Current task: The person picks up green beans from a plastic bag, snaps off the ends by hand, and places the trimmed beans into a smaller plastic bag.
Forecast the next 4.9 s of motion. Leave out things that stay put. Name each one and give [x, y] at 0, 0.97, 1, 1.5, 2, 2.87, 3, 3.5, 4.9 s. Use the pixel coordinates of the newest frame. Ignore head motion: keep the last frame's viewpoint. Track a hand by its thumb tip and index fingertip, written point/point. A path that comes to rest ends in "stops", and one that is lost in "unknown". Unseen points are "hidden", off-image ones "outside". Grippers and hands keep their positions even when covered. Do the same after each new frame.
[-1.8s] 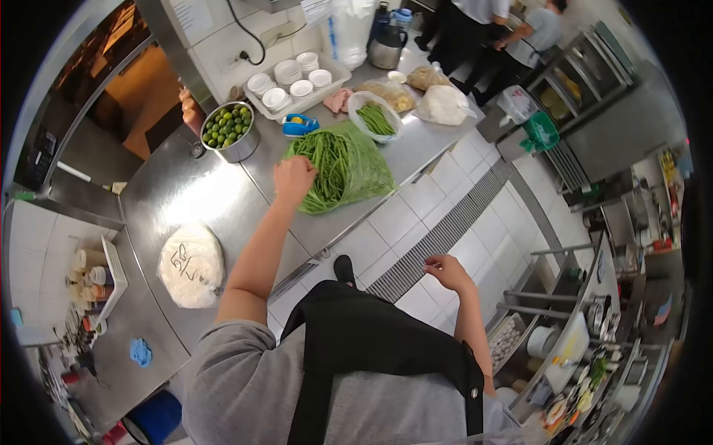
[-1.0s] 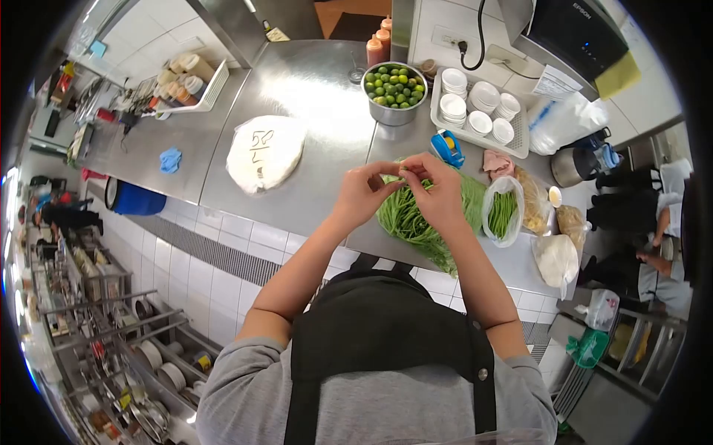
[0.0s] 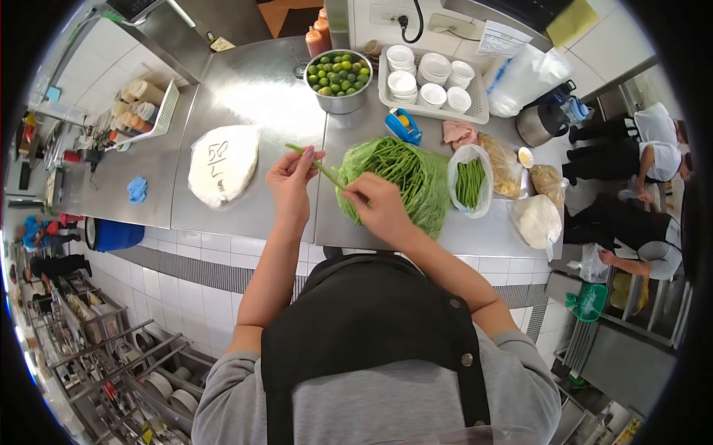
bunch of green beans: [316, 166] [310, 200] [309, 199] [340, 167] [306, 167] [293, 204] [299, 217] [290, 238] [271, 174]
left hand: [309, 151]/[313, 150] [317, 187]/[323, 184] [319, 188]/[324, 184] [369, 169]/[365, 167] [320, 143]/[322, 145] [283, 184]/[291, 186] [287, 200]/[293, 201] [283, 221]/[286, 222] [284, 164]/[291, 159]
right hand: [347, 196]/[349, 192] [364, 169]/[367, 165] [366, 166]/[369, 162] [374, 151]/[372, 151] [377, 187]/[381, 184] [379, 191]/[386, 187] [361, 201]/[359, 196] [357, 192]/[356, 190] [362, 175]/[362, 174]

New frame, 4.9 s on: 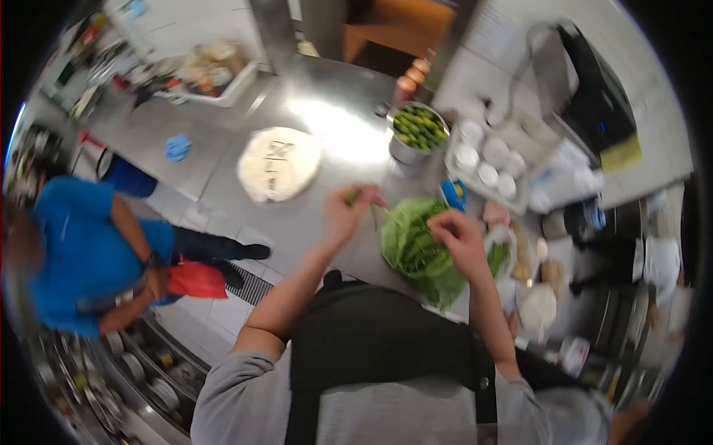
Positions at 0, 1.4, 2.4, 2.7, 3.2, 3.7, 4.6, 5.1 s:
bunch of green beans: [354, 198] [370, 218] [392, 211] [394, 241] [403, 208] [404, 216] [400, 209] [397, 202]
left hand: [371, 194]/[377, 192] [378, 203]/[383, 205] [409, 205]/[415, 203] [399, 223]/[408, 224] [428, 213]/[429, 212] [427, 226]/[423, 222] [425, 211]/[426, 212] [420, 198]/[422, 197]
right hand: [435, 229]/[435, 229] [399, 264]/[396, 259] [446, 231]/[456, 234] [447, 230]/[443, 223] [446, 212]/[443, 207] [445, 214]/[446, 215] [450, 239]/[454, 241] [427, 232]/[428, 237]

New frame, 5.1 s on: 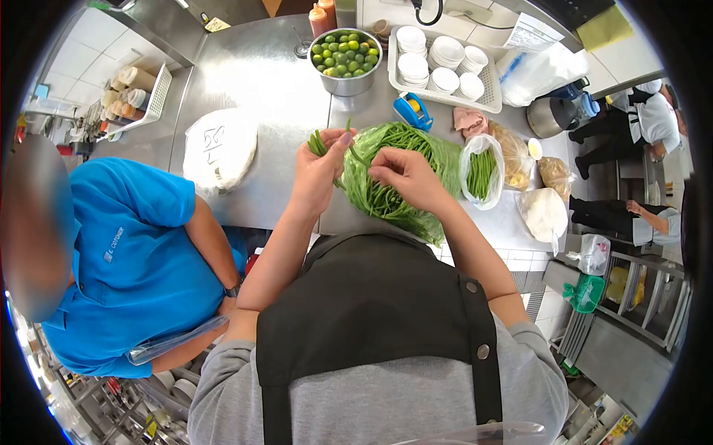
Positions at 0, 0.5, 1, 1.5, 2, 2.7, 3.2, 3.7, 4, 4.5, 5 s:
bunch of green beans: [323, 151] [324, 151] [360, 213] [342, 184] [334, 172] [344, 165] [355, 180] [328, 169] [327, 164] [331, 171] [344, 185]
left hand: [348, 136]/[353, 134] [347, 138]/[353, 139] [373, 195]/[374, 200] [349, 167]/[355, 171] [347, 155]/[362, 156] [374, 162]/[377, 167] [382, 177]/[386, 183] [330, 143]/[338, 141] [327, 138]/[342, 136] [333, 147]/[338, 150] [342, 161]/[349, 162]
right hand: [373, 172]/[377, 177] [395, 160]/[404, 162] [411, 159]/[414, 158] [402, 164]/[392, 163] [416, 155]/[417, 150] [386, 151]/[385, 149] [397, 151]/[401, 152] [383, 180]/[382, 181] [368, 175]/[371, 174] [361, 211]/[363, 207] [400, 158]/[409, 154]

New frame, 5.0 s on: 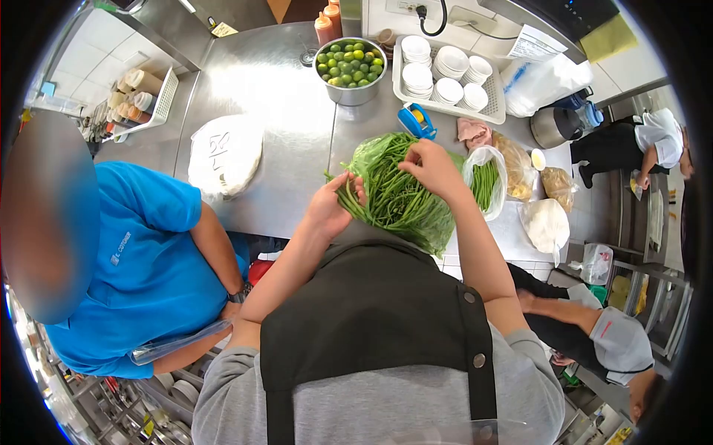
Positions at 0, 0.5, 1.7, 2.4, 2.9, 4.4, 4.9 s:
bunch of green beans: [348, 196] [337, 187] [327, 171] [325, 184] [340, 185] [338, 164] [329, 173]
left hand: [345, 171]/[352, 173] [350, 172]/[355, 173] [338, 146]/[346, 153] [332, 156]/[332, 175] [365, 176]/[370, 173] [350, 145]/[356, 140] [338, 147]/[343, 139]
right hand: [403, 169]/[412, 165] [399, 144]/[400, 145] [378, 191]/[385, 190] [398, 184]/[401, 183] [407, 181]/[405, 176] [413, 173]/[408, 161] [392, 164]/[398, 167]

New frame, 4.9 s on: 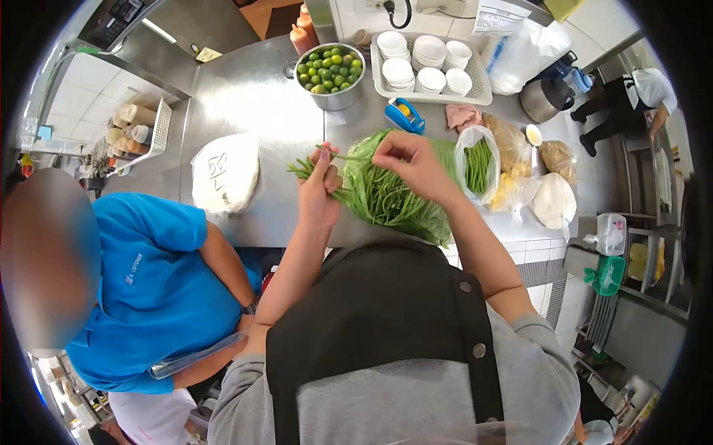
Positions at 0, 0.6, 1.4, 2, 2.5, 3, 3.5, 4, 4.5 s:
bunch of green beans: [317, 178] [325, 187] [357, 173] [349, 174] [308, 163] [326, 193] [317, 182] [357, 180] [351, 180]
left hand: [322, 152]/[327, 144] [328, 163]/[331, 168] [387, 175]/[383, 174] [375, 170]/[370, 176] [325, 142]/[331, 147] [326, 162]/[328, 178] [327, 163]/[337, 156] [387, 187]/[389, 184] [381, 188]/[385, 188]
right hand: [376, 161]/[382, 162] [413, 184]/[414, 178] [387, 159]/[387, 157] [402, 156]/[401, 154] [376, 172]/[378, 178] [417, 180]/[408, 179] [403, 160]/[400, 150] [392, 153]/[389, 154] [391, 153]/[396, 155]

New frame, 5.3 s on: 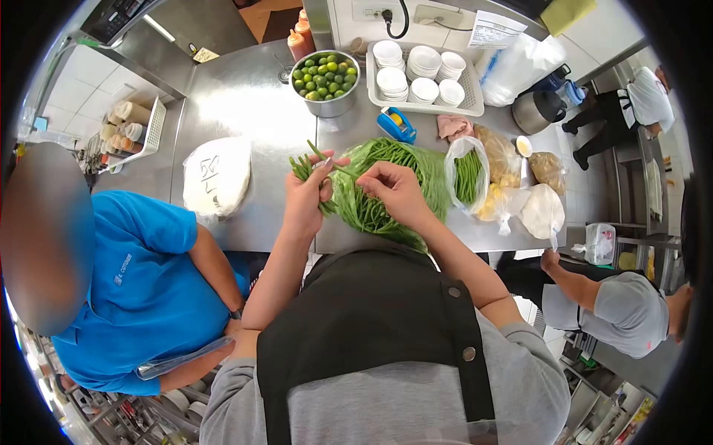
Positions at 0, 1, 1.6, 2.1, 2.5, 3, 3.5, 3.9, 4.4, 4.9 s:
bunch of green beans: [312, 180] [320, 210] [327, 182] [333, 189] [304, 173] [305, 168] [313, 196] [325, 184] [373, 165] [333, 161]
left hand: [327, 162]/[330, 153] [333, 191]/[340, 184] [358, 178]/[357, 170] [364, 192]/[358, 187] [312, 150]/[321, 146] [325, 153]/[328, 150] [315, 170]/[317, 180] [347, 166]/[352, 174] [400, 163]/[395, 159] [365, 144]/[358, 144]
right hand: [360, 185]/[362, 189] [399, 167]/[396, 165] [361, 205]/[365, 190] [371, 180]/[373, 182] [381, 203]/[376, 194] [370, 171]/[375, 170] [407, 179]/[402, 172] [400, 155]/[394, 154] [409, 153]/[408, 147] [405, 182]/[397, 172]

